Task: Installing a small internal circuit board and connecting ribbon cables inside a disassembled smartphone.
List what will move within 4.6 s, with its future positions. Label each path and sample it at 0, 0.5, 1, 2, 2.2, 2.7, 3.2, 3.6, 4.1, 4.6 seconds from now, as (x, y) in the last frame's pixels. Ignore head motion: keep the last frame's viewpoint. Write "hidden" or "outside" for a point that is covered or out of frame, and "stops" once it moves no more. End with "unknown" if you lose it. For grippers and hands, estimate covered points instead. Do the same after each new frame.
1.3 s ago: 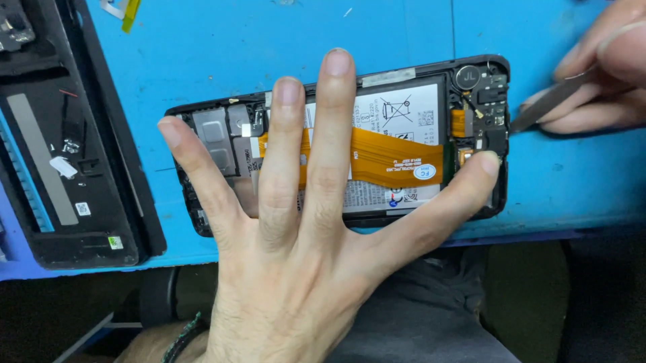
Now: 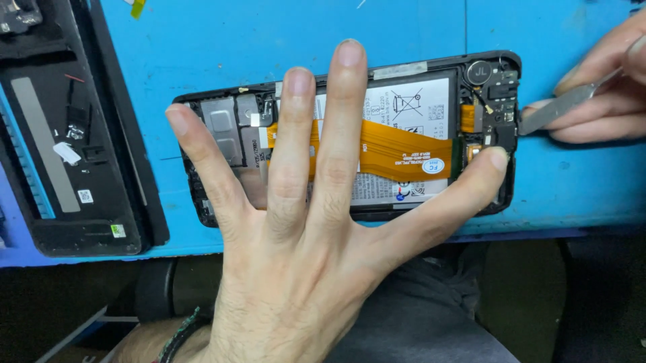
metal spatula pry tool: (601, 85) (621, 118) outside (564, 273) (549, 294) (559, 302) (572, 310) (581, 164) (504, 235) (610, 193)

